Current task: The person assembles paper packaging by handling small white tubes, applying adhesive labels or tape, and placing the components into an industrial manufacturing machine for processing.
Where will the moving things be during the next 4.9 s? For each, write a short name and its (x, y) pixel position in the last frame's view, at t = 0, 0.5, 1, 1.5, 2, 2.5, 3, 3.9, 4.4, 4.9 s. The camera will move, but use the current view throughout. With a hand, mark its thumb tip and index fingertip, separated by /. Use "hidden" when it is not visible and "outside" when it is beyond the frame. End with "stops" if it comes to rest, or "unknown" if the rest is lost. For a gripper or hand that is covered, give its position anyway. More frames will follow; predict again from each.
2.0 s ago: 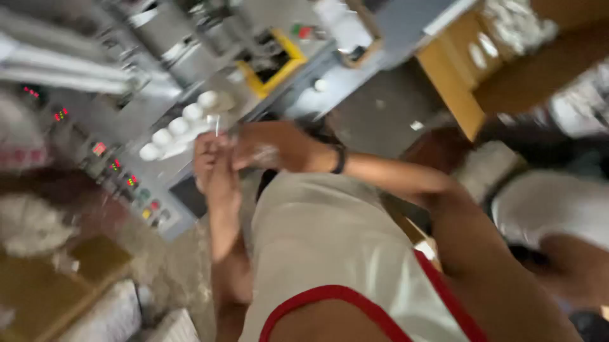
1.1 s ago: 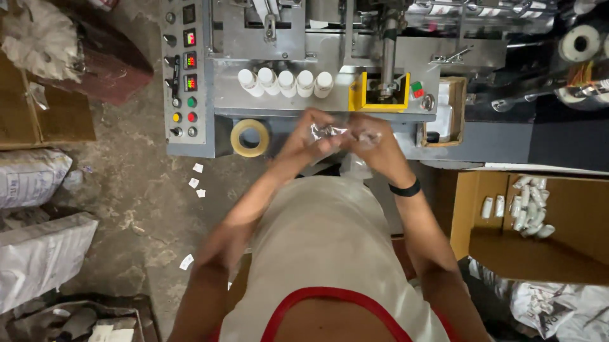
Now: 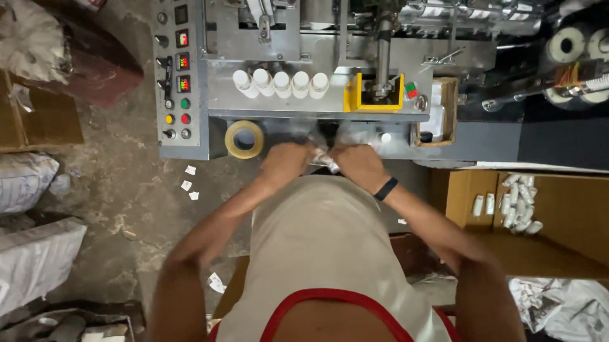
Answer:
white paper cup stack: (319, 85) (324, 90) (335, 125) (344, 155) (489, 197) stops
clear plastic sleeve: (324, 157) (326, 96) (315, 153) (350, 161) hidden hidden hidden hidden hidden hidden
clear plastic sleeve: hidden hidden hidden hidden (385, 154) (365, 153) (369, 169) (356, 150) (385, 133) (342, 153)
left hand: (312, 158)/(313, 154) (317, 123)/(319, 112) (313, 124)/(324, 113) (346, 142)/(345, 140) (380, 156)/(378, 155) (362, 154)/(352, 160) (353, 156)/(358, 138) (340, 156)/(344, 151) (281, 136)/(280, 120) (318, 141)/(315, 140)
right hand: (336, 163)/(328, 154) (343, 98)/(340, 95) (314, 143)/(308, 136) (342, 163)/(352, 131) (373, 164)/(390, 135) (347, 171)/(368, 133) (386, 152)/(365, 139) (344, 172)/(362, 128) (383, 134)/(379, 130) (347, 149)/(342, 149)

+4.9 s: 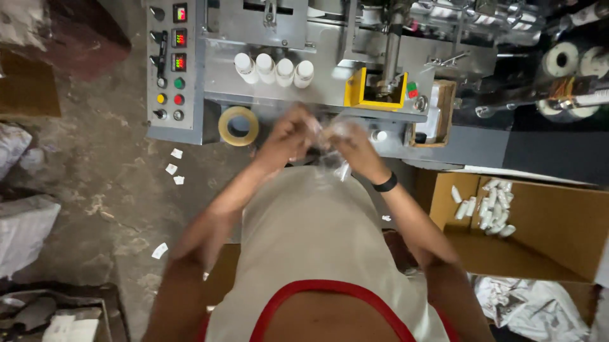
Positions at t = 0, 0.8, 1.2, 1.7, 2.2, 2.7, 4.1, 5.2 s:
white paper cup stack: (304, 74) (310, 100) (335, 127) (440, 178) (464, 190) stops
white paper cup stack: (285, 72) (285, 72) (285, 72) (285, 72) (285, 72) (285, 72) (267, 116) (506, 206)
clear plastic sleeve: (325, 135) (311, 109) (339, 115) hidden hidden hidden hidden hidden
clear plastic sleeve: hidden hidden hidden (392, 154) (373, 146) (337, 136) (272, 114) (488, 203)
left hand: (301, 120)/(298, 119) (297, 129)/(301, 114) (326, 112)/(337, 101) (365, 153)/(370, 145) (370, 145)/(364, 146) (329, 144)/(323, 145) (267, 116)/(273, 96) (349, 155)/(353, 130)
right hand: (330, 133)/(325, 131) (320, 128)/(318, 112) (348, 108)/(343, 95) (402, 156)/(398, 140) (357, 156)/(383, 132) (340, 159)/(337, 153) (258, 120)/(248, 111) (408, 171)/(415, 146)

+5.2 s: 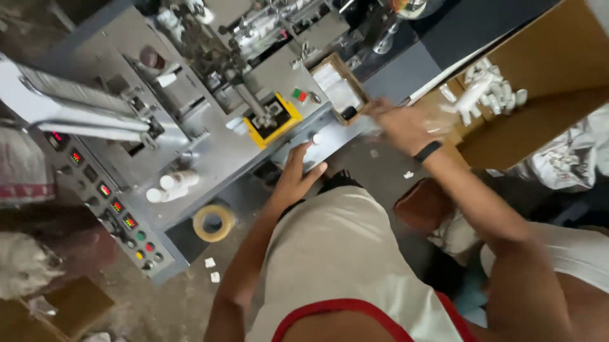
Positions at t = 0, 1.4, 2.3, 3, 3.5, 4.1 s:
white paper cup stack: (179, 181) (179, 181) hidden (388, 133) outside hidden
clear plastic sleeve: hidden (247, 223) (245, 248) (360, 139) hidden hidden
left hand: (322, 165)/(310, 146) (245, 224)/(248, 225) (244, 212)/(233, 204) (352, 132)/(358, 124) (376, 136)/(365, 126) (384, 145)/(375, 135)
right hand: (380, 136)/(367, 114) (259, 217)/(248, 217) (231, 252)/(223, 248) (361, 154)/(367, 118) outside unknown

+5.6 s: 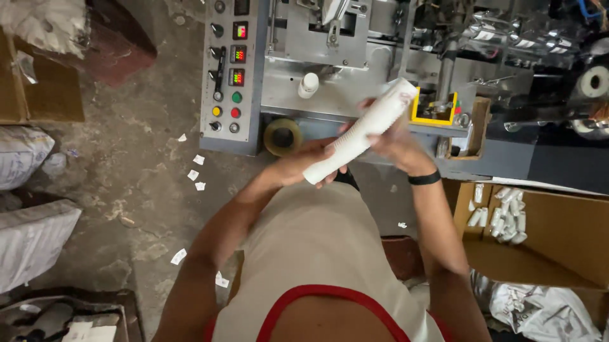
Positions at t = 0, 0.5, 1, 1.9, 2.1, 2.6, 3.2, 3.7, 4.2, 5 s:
white paper cup stack: (384, 110) (326, 89) (322, 88) (323, 79) stops
white paper cup stack: (333, 160) (281, 132) (290, 122) (348, 95) (344, 89) (354, 92) (354, 92) (354, 92) (349, 109) (484, 163)
clear plastic sleeve: (392, 133) (327, 101) (322, 102) (345, 106) (343, 104) (354, 140) (419, 106) (374, 115) (350, 112) (494, 153)
left hand: (331, 153)/(347, 146) (289, 141)/(282, 126) (298, 132)/(291, 118) (319, 136)/(310, 109) (315, 142)/(308, 120) (347, 131)/(345, 138) (403, 124)/(398, 126) (374, 140)/(369, 129) (334, 132)/(333, 120) (481, 143)/(479, 138)
right hand: (375, 134)/(371, 101) (323, 98)/(332, 75) (319, 97)/(328, 73) (350, 108)/(359, 82) (345, 106)/(354, 81) (357, 149)/(366, 134) (420, 136)/(420, 134) (386, 128)/(383, 120) (355, 135)/(352, 131) (503, 158)/(522, 134)

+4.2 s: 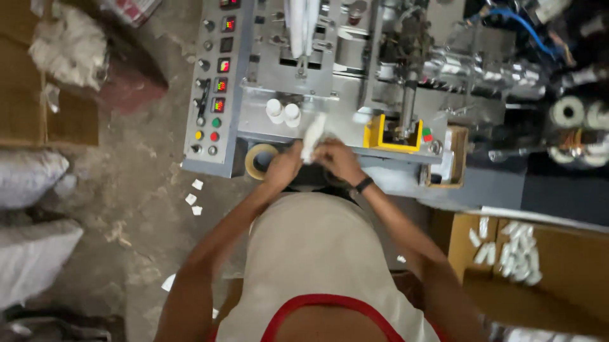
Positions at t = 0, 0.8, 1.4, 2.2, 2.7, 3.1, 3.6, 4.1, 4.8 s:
white paper cup stack: (312, 138) (437, 184) hidden hidden hidden hidden hidden hidden hidden
clear plastic sleeve: (313, 141) (445, 175) hidden hidden hidden hidden hidden hidden hidden
clear plastic sleeve: hidden hidden hidden (501, 138) (493, 148) (518, 156) (411, 186) (386, 179) (434, 167)
left hand: (301, 160)/(300, 149) (434, 166)/(433, 162) (467, 204)/(468, 194) (470, 208)/(464, 196) (471, 205)/(460, 192) (492, 176)/(484, 176) (421, 176)/(409, 178) (393, 167)/(377, 168) (447, 148)/(428, 154)
right hand: (316, 161)/(314, 158) (449, 177)/(464, 155) (487, 158)/(487, 155) (502, 147)/(500, 147) (506, 147)/(508, 142) (506, 171)/(504, 162) (453, 150)/(457, 144) (444, 145)/(451, 139) (452, 84)/(446, 87)

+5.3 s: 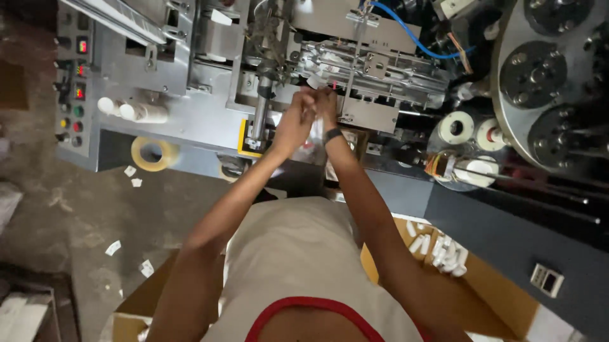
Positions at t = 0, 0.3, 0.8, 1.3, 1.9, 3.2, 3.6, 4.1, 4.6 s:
clear plastic sleeve: (312, 135) (313, 122) (303, 120) (307, 129) (315, 124) (325, 108) (324, 114) (327, 115) (319, 113)
left hand: (310, 109)/(308, 97) (306, 101)/(302, 93) (305, 90)/(298, 90) (298, 87)/(298, 85) (287, 94)/(290, 94) (303, 92)/(285, 78) (305, 89)/(288, 79) (307, 88)/(297, 88) (303, 87)/(304, 87)
right hand: (316, 89)/(313, 95) (316, 88)/(316, 90) (319, 94)/(313, 95) (312, 133)/(312, 121) (321, 97)/(322, 92) (306, 64)/(295, 58) (304, 61)/(297, 60) (305, 65)/(303, 67) (305, 71)/(302, 77)

